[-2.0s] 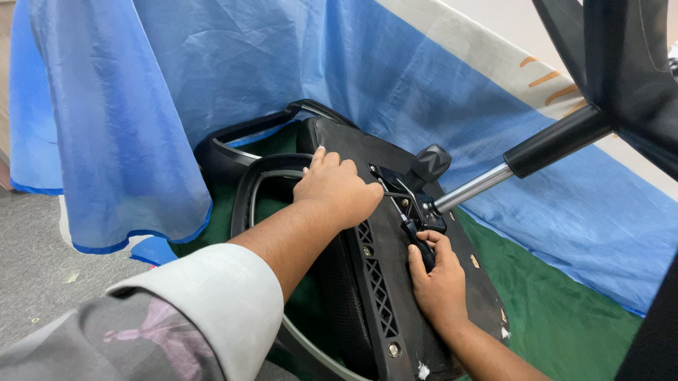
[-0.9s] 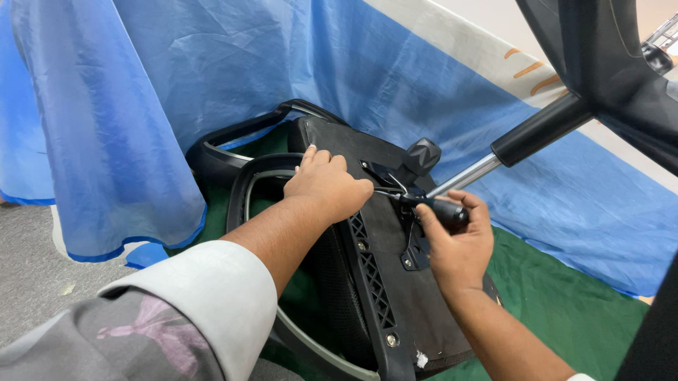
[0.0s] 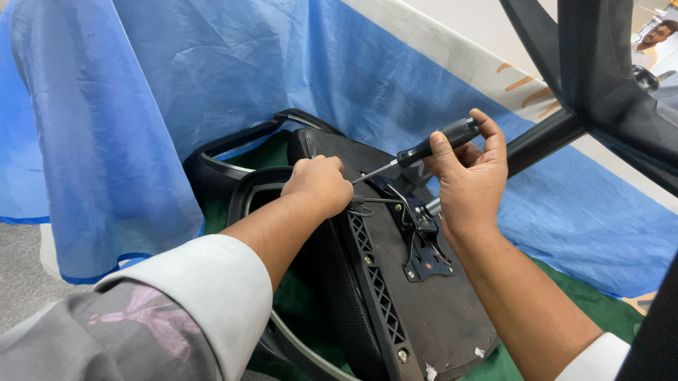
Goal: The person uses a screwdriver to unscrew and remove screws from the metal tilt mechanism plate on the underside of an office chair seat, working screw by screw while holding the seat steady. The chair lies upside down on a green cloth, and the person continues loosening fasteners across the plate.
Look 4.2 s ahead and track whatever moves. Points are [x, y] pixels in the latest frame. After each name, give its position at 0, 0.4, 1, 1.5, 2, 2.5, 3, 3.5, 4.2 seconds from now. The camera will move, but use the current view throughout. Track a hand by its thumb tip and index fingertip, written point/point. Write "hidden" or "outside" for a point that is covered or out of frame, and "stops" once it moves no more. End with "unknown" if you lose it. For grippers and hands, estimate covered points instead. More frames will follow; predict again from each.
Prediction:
left hand: [341, 186]/[340, 171] [338, 188]/[346, 182] [335, 188]/[345, 190] [333, 184]/[345, 188] [354, 193]/[354, 195] [349, 194]/[362, 191] [347, 200]/[358, 200] [351, 198]/[335, 169] [347, 203]/[349, 191]
right hand: [436, 138]/[469, 114] [425, 141]/[456, 117] [437, 116]/[448, 105] [447, 128]/[448, 112] [443, 125]/[439, 108] [443, 116]/[441, 103] [448, 115]/[440, 100] [438, 113]/[439, 99] [444, 105]/[437, 99]

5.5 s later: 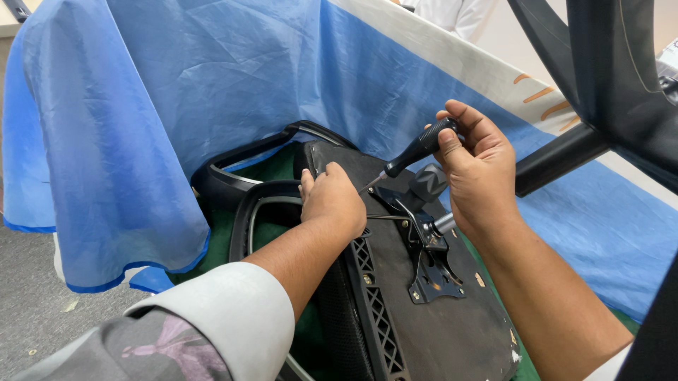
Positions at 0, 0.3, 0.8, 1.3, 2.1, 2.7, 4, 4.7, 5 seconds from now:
left hand: [347, 208]/[334, 178] [348, 213]/[350, 197] [347, 212]/[349, 198] [381, 213]/[363, 203] [373, 212]/[360, 198] [369, 204]/[360, 196] [365, 219]/[357, 206] [359, 222]/[363, 205] [364, 221]/[365, 209]
right hand: [444, 132]/[447, 109] [447, 127]/[442, 109] [442, 127]/[441, 107] [445, 121]/[440, 112] [444, 127]/[442, 118] [451, 131]/[446, 109] [435, 132]/[436, 116] [440, 136]/[440, 128] [431, 135]/[437, 125]

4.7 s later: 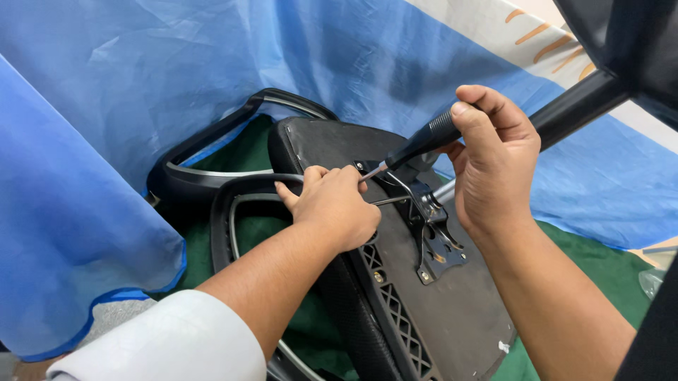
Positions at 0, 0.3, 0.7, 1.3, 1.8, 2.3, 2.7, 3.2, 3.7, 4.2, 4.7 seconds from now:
black-handled screwdriver: [415, 146] [418, 143] [415, 139] [415, 139] [415, 135] [413, 137] [414, 139] [414, 138] [408, 133] [413, 137] [411, 138]
left hand: [360, 214]/[360, 192] [365, 212]/[363, 195] [342, 200]/[353, 195] [331, 191]/[340, 184] [330, 188]/[335, 181] [325, 187]/[335, 188] [329, 189]/[343, 189] [331, 192]/[346, 192] [337, 187]/[346, 184] [332, 187]/[342, 183] [331, 189]/[339, 183]
right hand: [459, 107]/[459, 97] [450, 108]/[455, 93] [454, 111]/[457, 83] [451, 100]/[452, 80] [468, 103]/[462, 73] [462, 99]/[462, 73] [452, 95]/[458, 80] [453, 98]/[457, 76] [458, 99]/[452, 68] [467, 99]/[460, 69] [463, 102]/[462, 74]

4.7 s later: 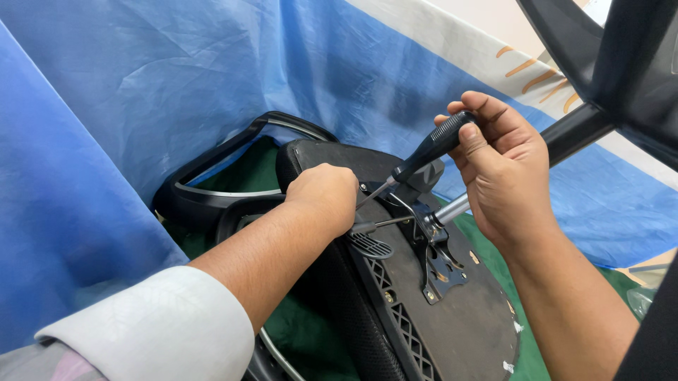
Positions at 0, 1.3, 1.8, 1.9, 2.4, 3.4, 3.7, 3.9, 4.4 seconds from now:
left hand: [338, 208]/[345, 202] [338, 212]/[344, 206] [338, 212]/[348, 210] [338, 212]/[346, 210] [341, 209]/[345, 202] [360, 223]/[346, 218] [358, 220]/[356, 216] [355, 219]/[354, 215] [347, 221]/[355, 214]
right hand: [465, 128]/[463, 103] [468, 125]/[464, 100] [450, 131]/[459, 105] [458, 137]/[467, 99] [454, 128]/[466, 97] [465, 123]/[468, 95] [461, 114]/[455, 102] [465, 120]/[458, 94] [455, 124]/[462, 94]

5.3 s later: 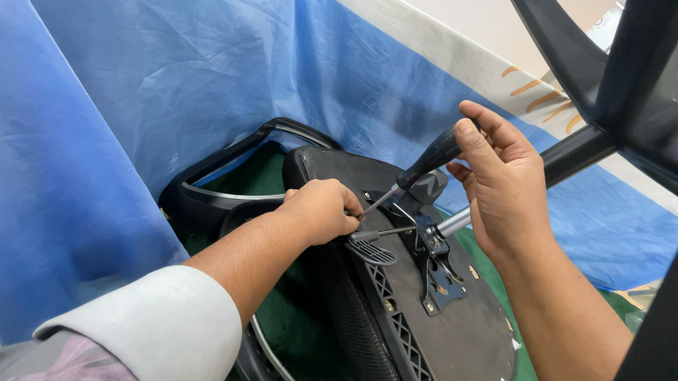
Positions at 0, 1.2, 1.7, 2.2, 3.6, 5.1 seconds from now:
black-handled screwdriver: [421, 167] [424, 173] [425, 177] [424, 174] [485, 221] [465, 252]
left hand: [354, 228]/[358, 222] [368, 233]/[355, 225] [351, 231]/[359, 228] [353, 228]/[357, 223] [368, 199]/[355, 202] [377, 292]/[377, 288]
right hand: [464, 128]/[460, 110] [465, 128]/[466, 117] [460, 141]/[462, 120] [460, 145]/[467, 119] [544, 207]/[561, 184] [517, 239]/[524, 207]

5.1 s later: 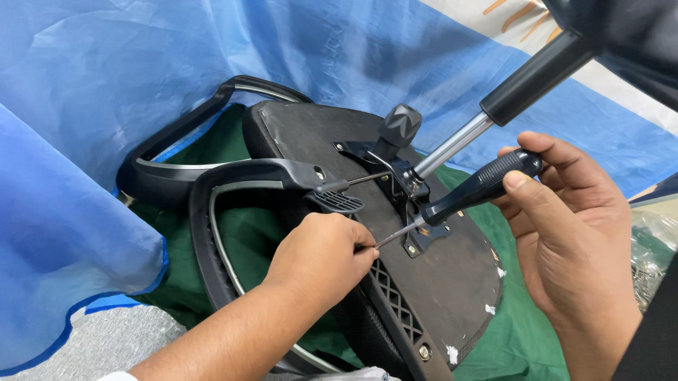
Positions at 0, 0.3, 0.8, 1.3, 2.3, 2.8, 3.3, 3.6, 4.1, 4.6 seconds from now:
left hand: [371, 254]/[371, 250] [370, 258]/[368, 257] [373, 259]/[368, 257] [373, 262]/[366, 258] [375, 261]/[363, 260] [374, 259]/[362, 262] [379, 259]/[375, 256] stops
right hand: [515, 177]/[520, 141] [523, 159]/[516, 147] [512, 172]/[502, 148] [531, 173]/[501, 149] [530, 181]/[509, 154] [518, 195]/[514, 166] [513, 182]/[506, 152] [518, 193]/[510, 156] [523, 183]/[505, 147] [513, 188]/[505, 144]

